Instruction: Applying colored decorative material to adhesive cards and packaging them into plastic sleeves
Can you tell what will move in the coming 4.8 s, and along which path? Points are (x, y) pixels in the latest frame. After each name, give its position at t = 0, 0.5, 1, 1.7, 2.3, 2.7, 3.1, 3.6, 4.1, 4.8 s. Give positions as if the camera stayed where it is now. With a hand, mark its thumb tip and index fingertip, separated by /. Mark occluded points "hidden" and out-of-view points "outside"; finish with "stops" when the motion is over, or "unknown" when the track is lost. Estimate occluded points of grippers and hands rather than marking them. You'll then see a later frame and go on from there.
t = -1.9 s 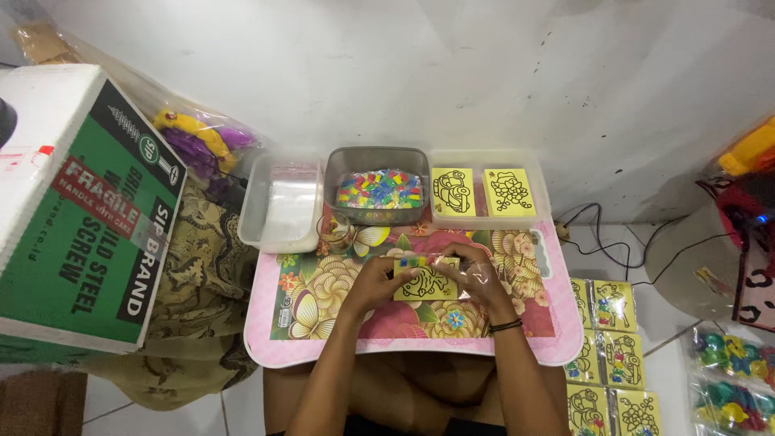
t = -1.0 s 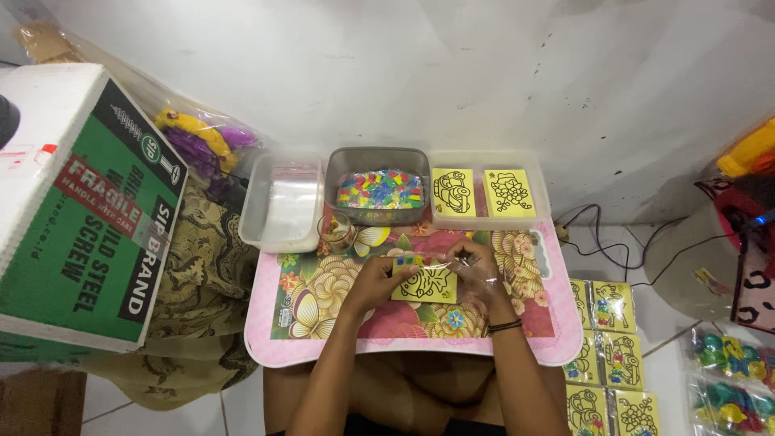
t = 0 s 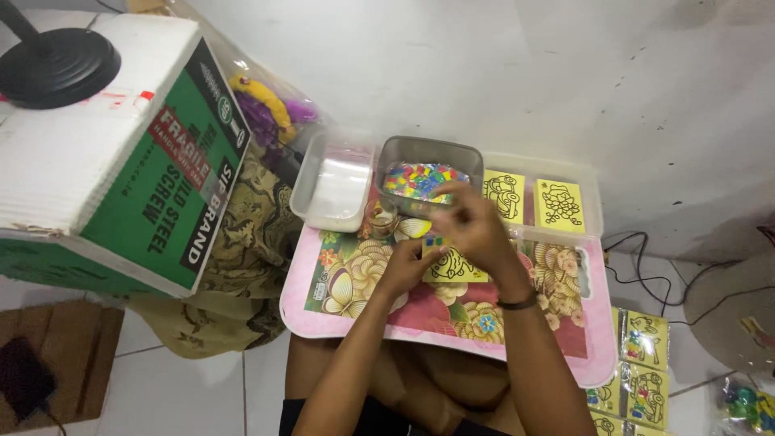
clear plastic sleeve: (463, 226) hidden hidden (474, 217) (547, 273) (541, 274) (532, 276) stops
left hand: (445, 251)/(444, 257) (439, 259)/(438, 242) (443, 249)/(431, 263) (447, 252)/(440, 262) stops
right hand: (430, 218)/(428, 195) (390, 234)/(385, 230) (391, 228)/(385, 226) (446, 209)/(446, 204) (536, 258)/(539, 255) (535, 257)/(537, 256) (530, 265)/(533, 263) (539, 265)/(534, 257) (534, 266)/(538, 261) (529, 268)/(533, 266)

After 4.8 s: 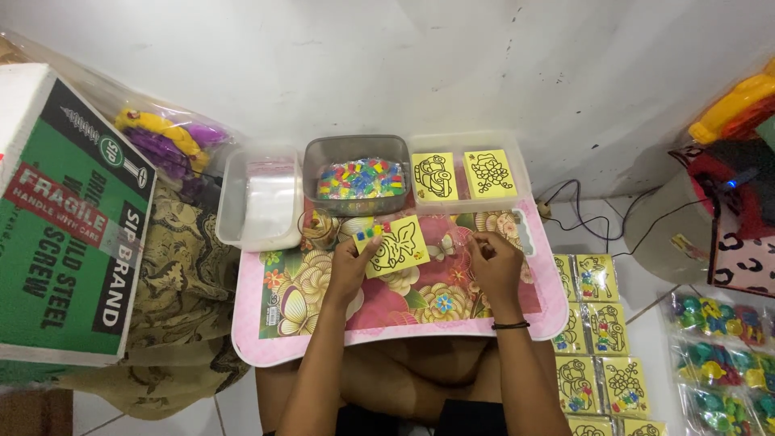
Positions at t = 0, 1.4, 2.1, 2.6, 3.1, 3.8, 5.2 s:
clear plastic sleeve: (469, 251) (440, 236) (440, 247) (435, 247) (431, 247) (424, 248) (412, 232)
left hand: (379, 238)/(382, 250) (384, 240)/(384, 252) (398, 257)/(389, 264) (398, 254)/(383, 266) (401, 253)/(384, 264) (396, 253)/(389, 262) (411, 265)/(390, 227)
right hand: (468, 240)/(470, 237) (423, 243)/(424, 234) (420, 249)/(422, 242) (425, 243)/(427, 239) (424, 243)/(423, 241) (424, 246)/(414, 248) (432, 242)/(454, 194)

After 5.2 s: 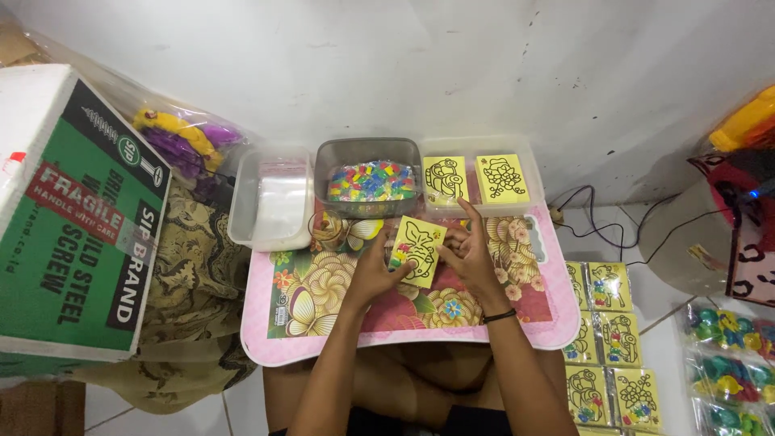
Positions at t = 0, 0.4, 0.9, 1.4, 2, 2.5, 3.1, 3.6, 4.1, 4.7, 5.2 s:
left hand: (420, 270)/(399, 231) (423, 269)/(399, 228) (413, 251)/(409, 236) (405, 250)/(404, 237) (396, 244)/(394, 228) (403, 250)/(402, 238) (415, 258)/(397, 230) (419, 249)/(395, 228) (423, 248)/(394, 228) (420, 255)/(397, 231) (417, 262)/(395, 229)
right hand: (442, 247)/(465, 199) (438, 246)/(460, 200) (445, 242)/(466, 202) (438, 243)/(456, 206) (433, 254)/(443, 215) (439, 247)/(454, 203) (436, 248)/(451, 205) (432, 264)/(442, 209) stops

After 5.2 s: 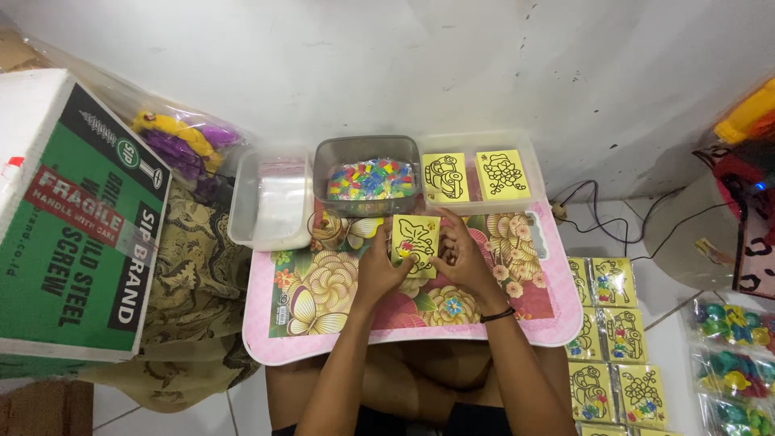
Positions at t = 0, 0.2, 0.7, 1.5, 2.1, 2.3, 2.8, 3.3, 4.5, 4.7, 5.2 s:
yellow fish card with colored sand packet: (415, 247) (415, 246) (414, 245) (421, 253) (417, 263) (416, 264) (415, 264) (416, 270) (424, 273) stops
clear plastic sleeve: (415, 235) (415, 234) (415, 233) (422, 244) (418, 252) (418, 253) (417, 254) (416, 261) (424, 268) stops
left hand: (417, 260)/(395, 227) (418, 254)/(396, 223) (421, 247)/(395, 226) (408, 241)/(400, 227) (395, 245)/(384, 224) (395, 244)/(384, 225) (390, 243)/(380, 225) (389, 240)/(387, 229) (400, 242)/(400, 241) stops
right hand: (430, 260)/(438, 207) (428, 262)/(435, 207) (423, 263)/(427, 204) (441, 245)/(454, 203) (440, 245)/(454, 201) (437, 246)/(452, 203) (443, 243)/(458, 203) (440, 244)/(437, 221) (437, 242)/(435, 242) (435, 242)/(435, 240) (439, 236)/(440, 237)

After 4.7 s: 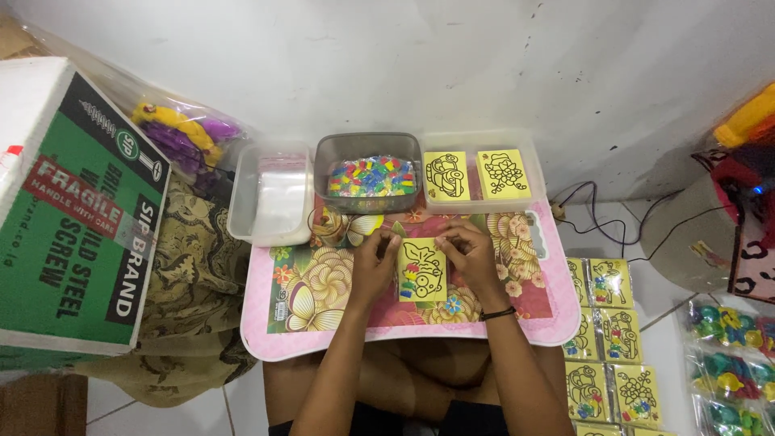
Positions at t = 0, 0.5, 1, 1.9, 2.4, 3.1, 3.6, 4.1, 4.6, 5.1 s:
yellow fish card with colored sand packet: (423, 269) (424, 265) (425, 268) (417, 267) (422, 270) (423, 265) (440, 258) (605, 284) (682, 387) (666, 421)
clear plastic sleeve: (423, 265) (424, 262) (425, 266) (417, 266) (422, 269) (423, 263) (440, 256) (605, 284) (682, 387) (666, 421)
left hand: (397, 237)/(401, 239) (396, 240)/(394, 229) (396, 240)/(397, 240) (391, 237)/(392, 243) (392, 240)/(393, 245) (393, 236)/(394, 242) (382, 233)/(385, 234) (380, 237)/(374, 227) (388, 238)/(382, 228) (389, 238)/(384, 231)
right hand: (435, 240)/(436, 238) (439, 234)/(441, 234) (444, 236)/(450, 241) (440, 236)/(438, 243) (443, 240)/(442, 246) (446, 233)/(445, 238) (456, 238)/(465, 238) (633, 272)/(641, 270) (718, 374)/(723, 376) (692, 406)/(695, 409)

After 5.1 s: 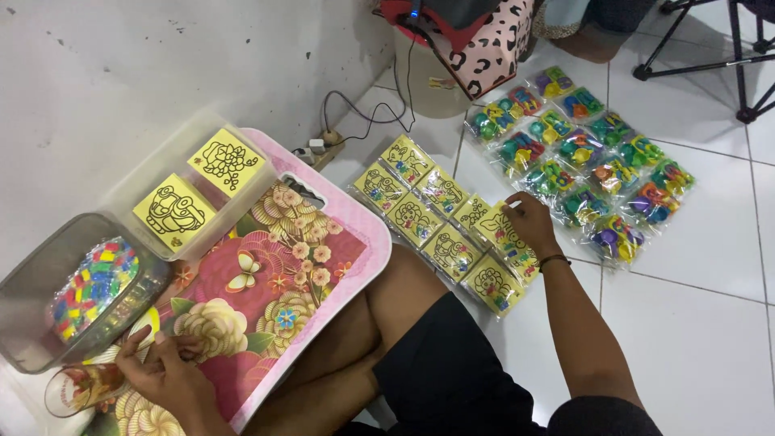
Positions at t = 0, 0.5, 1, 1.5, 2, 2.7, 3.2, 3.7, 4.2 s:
yellow fish card with colored sand packet: (501, 229) (494, 274) (490, 277) (497, 278) (493, 282) stops
clear plastic sleeve: (501, 229) (494, 274) (490, 277) (497, 278) (493, 282) stops
left hand: (158, 336)/(147, 335) (163, 332)/(153, 332) (174, 331)/(174, 331) (187, 334)/(187, 332) stops
right hand: (503, 207)/(506, 207) (496, 260)/(496, 256) (481, 295)/(476, 259) (492, 300)/(468, 265) (475, 283)/(487, 255) (487, 274)/(503, 240) (487, 270)/(505, 240) (507, 241)/(524, 227) (511, 238)/(524, 219)

